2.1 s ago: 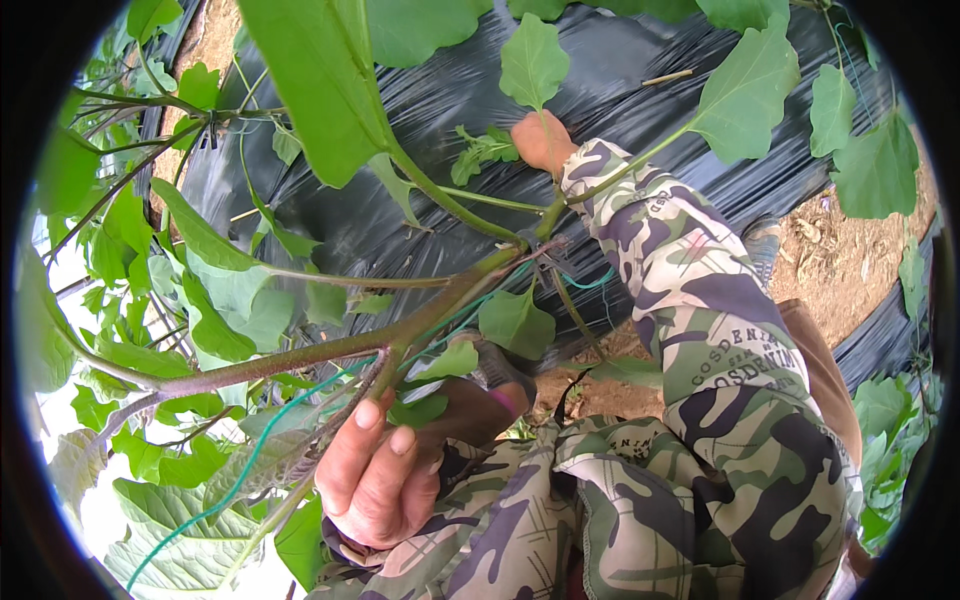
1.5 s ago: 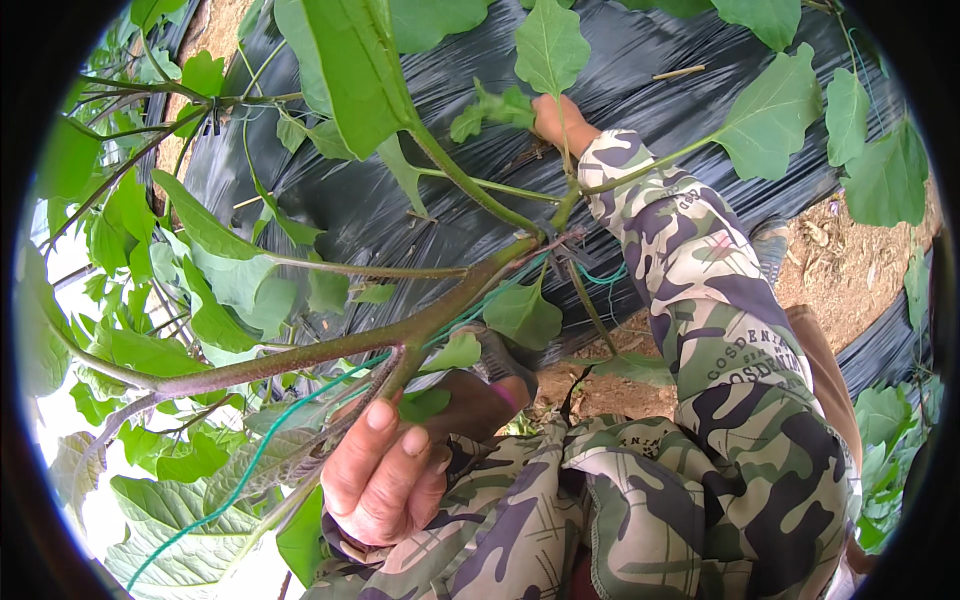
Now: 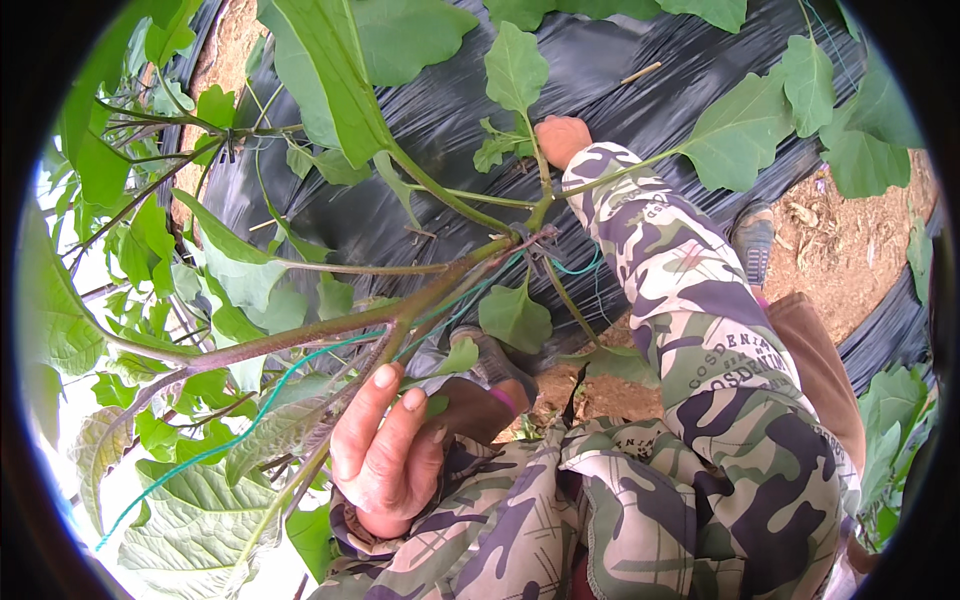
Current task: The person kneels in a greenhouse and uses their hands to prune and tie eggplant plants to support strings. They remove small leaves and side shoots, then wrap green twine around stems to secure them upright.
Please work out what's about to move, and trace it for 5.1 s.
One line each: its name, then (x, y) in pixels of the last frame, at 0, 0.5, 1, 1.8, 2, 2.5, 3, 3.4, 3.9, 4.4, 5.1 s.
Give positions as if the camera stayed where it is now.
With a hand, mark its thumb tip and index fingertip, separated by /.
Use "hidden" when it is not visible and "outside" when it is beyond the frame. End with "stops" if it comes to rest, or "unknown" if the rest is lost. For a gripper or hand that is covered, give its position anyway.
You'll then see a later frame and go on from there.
bunch of leafy green shoots: (504, 144) (588, 111) (754, 326) hidden hidden hidden hidden hidden hidden hidden (793, 571)
right hand: (544, 139)/(545, 140) (593, 150)/(597, 151) (721, 333)/(712, 329) unknown

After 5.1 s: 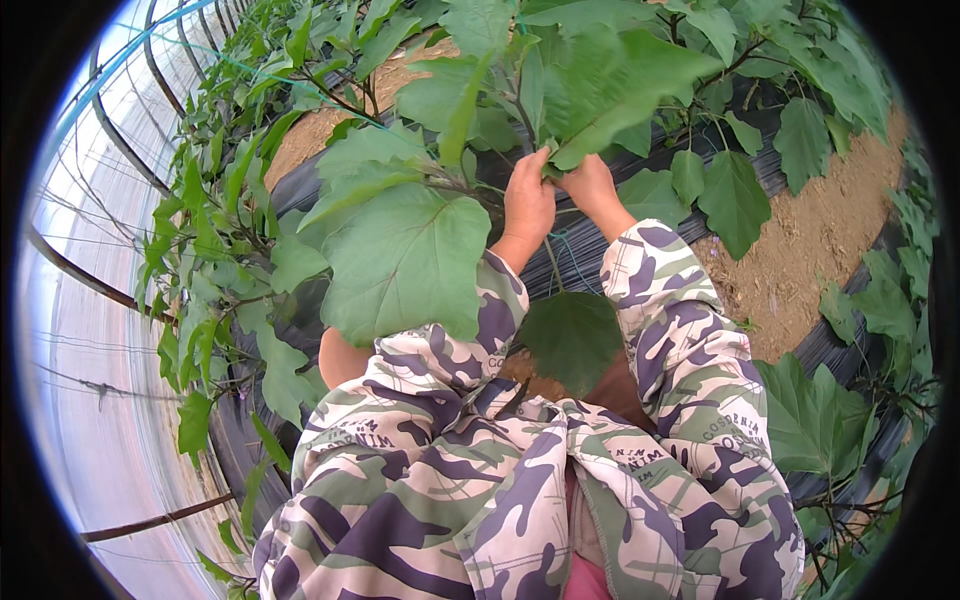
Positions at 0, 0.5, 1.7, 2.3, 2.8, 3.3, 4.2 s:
left hand: (545, 178)/(546, 149) (534, 135)/(530, 117) (461, 42)/(503, 38) (450, 49)/(496, 50) (447, 74)/(480, 78) (492, 76)/(523, 82) (532, 115)/(535, 119)
right hand: (555, 175)/(563, 153) (559, 164)/(563, 169) (574, 167)/(576, 167) (552, 141)/(545, 134) (594, 128)/(586, 128) (572, 177)/(567, 163) (557, 147)/(547, 135)

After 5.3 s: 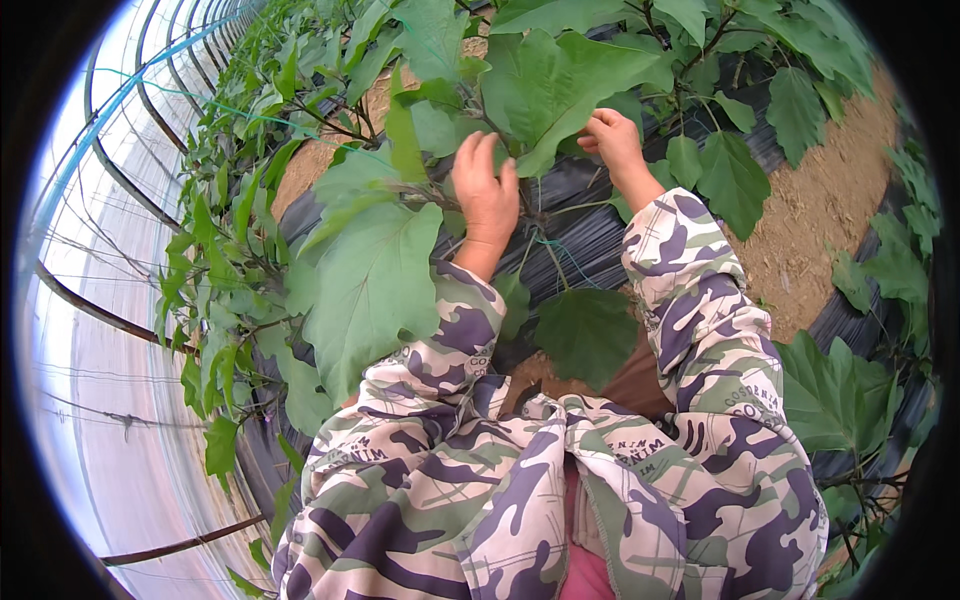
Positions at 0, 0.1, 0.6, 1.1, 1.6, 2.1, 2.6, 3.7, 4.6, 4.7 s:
left hand: (511, 164)/(495, 139) (554, 199)/(553, 170) (503, 365)/(496, 334) (447, 321)/(441, 289) (522, 322)/(520, 302) (494, 324)/(492, 297) (374, 383)/(381, 375) (534, 357)/(536, 348) (775, 126)/(772, 122) (774, 122)/(771, 119)
right hand: (583, 118)/(579, 118) (588, 128)/(583, 128) (614, 238)/(618, 233) (539, 401)/(534, 387) (588, 408)/(591, 399) (634, 421)/(638, 414) (743, 345)/(732, 335) (804, 311)/(798, 324) (644, 376)/(642, 377) (647, 375)/(645, 375)

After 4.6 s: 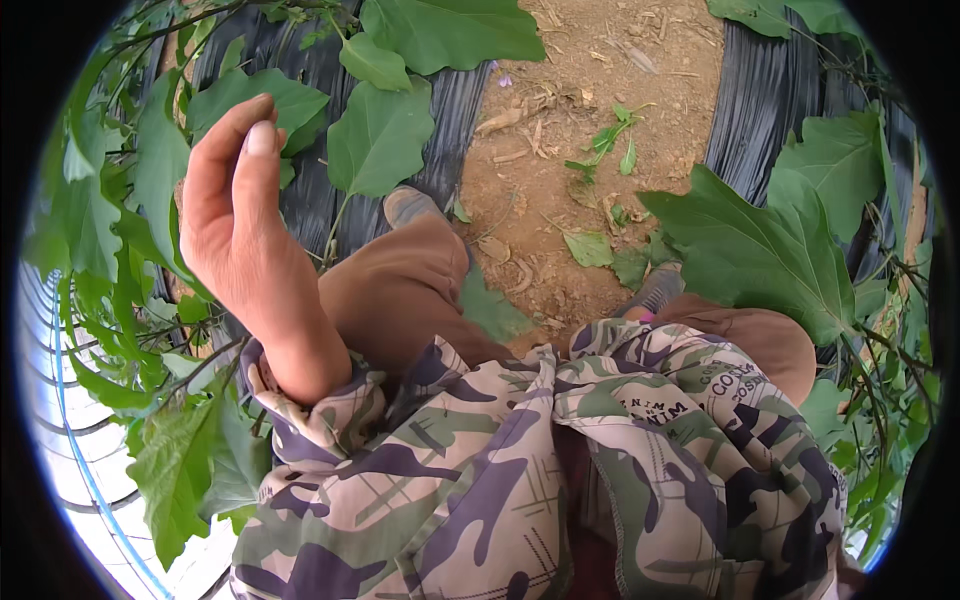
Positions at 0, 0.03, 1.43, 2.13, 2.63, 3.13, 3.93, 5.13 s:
small eggplant flower bud: hidden hidden hidden hidden hidden (452, 35) (494, 54) outside
left hand: (246, 143)/(255, 113) (258, 97)/(267, 75) (449, 63)/(432, 40) outside (246, 7)/outside (319, 20)/(318, 2) (463, 54)/(461, 50) outside
right hand: (540, 351)/(541, 347) (540, 349)/(542, 346) (542, 362)/(548, 357) (553, 293)/(560, 296) (476, 109)/(474, 105) (463, 34)/(460, 29) (512, 40)/(516, 35) outside

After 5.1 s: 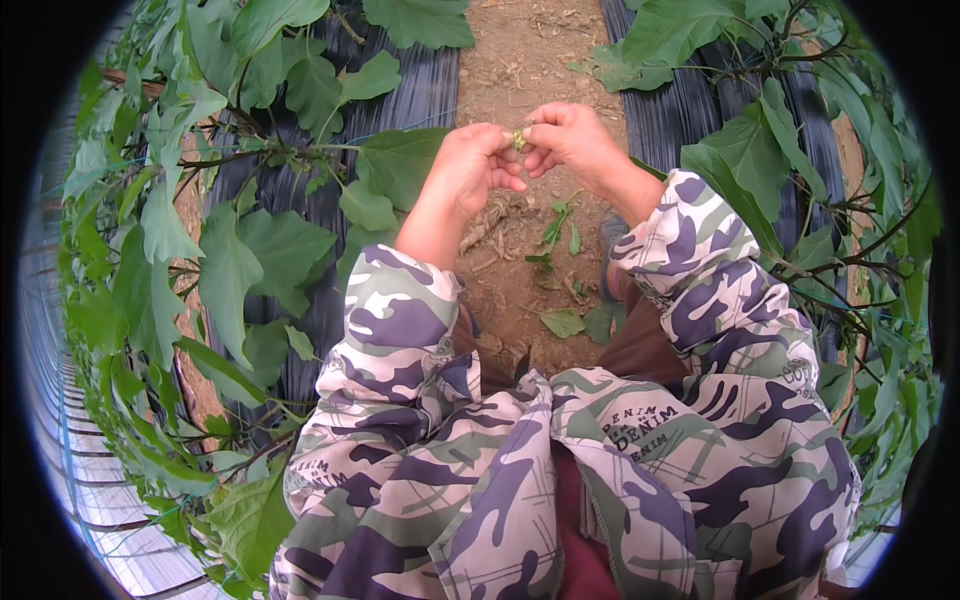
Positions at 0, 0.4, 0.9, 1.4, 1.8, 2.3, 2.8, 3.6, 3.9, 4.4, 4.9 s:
left hand: (507, 136)/(513, 140) (509, 138)/(519, 146) (520, 130)/(519, 126) (524, 131)/(524, 130) (525, 129)/(523, 128) (525, 129)/(523, 126) (521, 128)/(523, 123) (525, 134)/(529, 128) (517, 133)/(519, 134) (523, 144)/(521, 145) (524, 143)/(525, 143)
right hand: (523, 131)/(522, 133) (534, 139)/(528, 138) (536, 130)/(536, 135) (539, 132)/(539, 137) (538, 132)/(537, 136) (540, 135)/(539, 137) (542, 129)/(537, 134) (547, 129)/(538, 132) (535, 138)/(532, 138) stops

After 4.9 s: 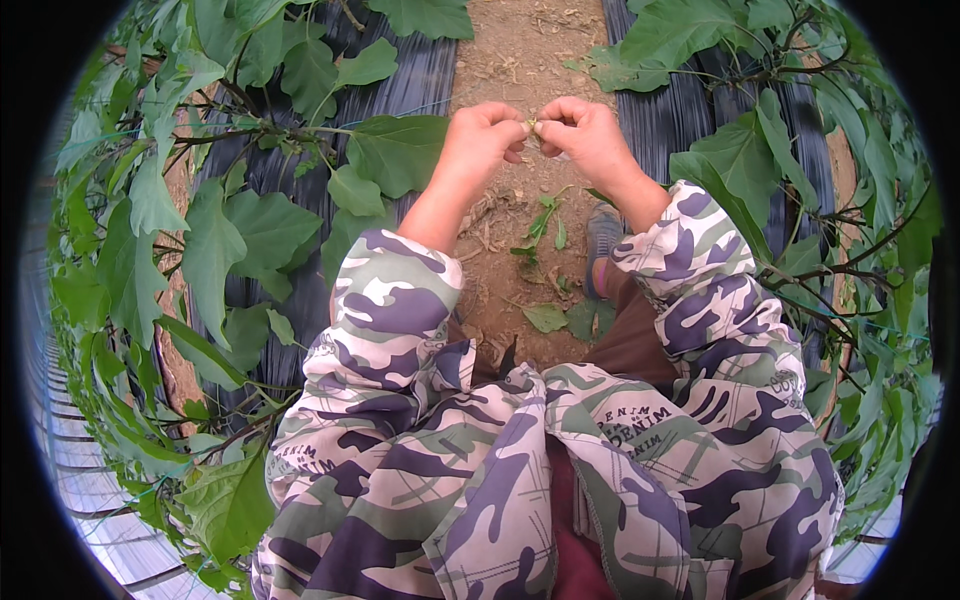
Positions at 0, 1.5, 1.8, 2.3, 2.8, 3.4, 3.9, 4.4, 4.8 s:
small green leaf sprig: hidden hidden hidden hidden hidden hidden hidden (327, 151) (424, 131)
left hand: (523, 127)/(524, 127) (398, 122)/(407, 122) (306, 163)/(310, 167) (287, 125)/(288, 135) (279, 138)/(281, 138) (279, 116)/(276, 114) (267, 126)/(270, 124) (336, 181)/(337, 177) (228, 146)/(229, 143)
right hand: (536, 127)/(535, 126) (545, 125)/(545, 125) (527, 163)/(520, 161) (523, 122)/(522, 125) (520, 112)/(519, 116) (509, 127)/(510, 133) (507, 132)/(507, 136) (504, 135)/(506, 139) (501, 151)/(502, 155)

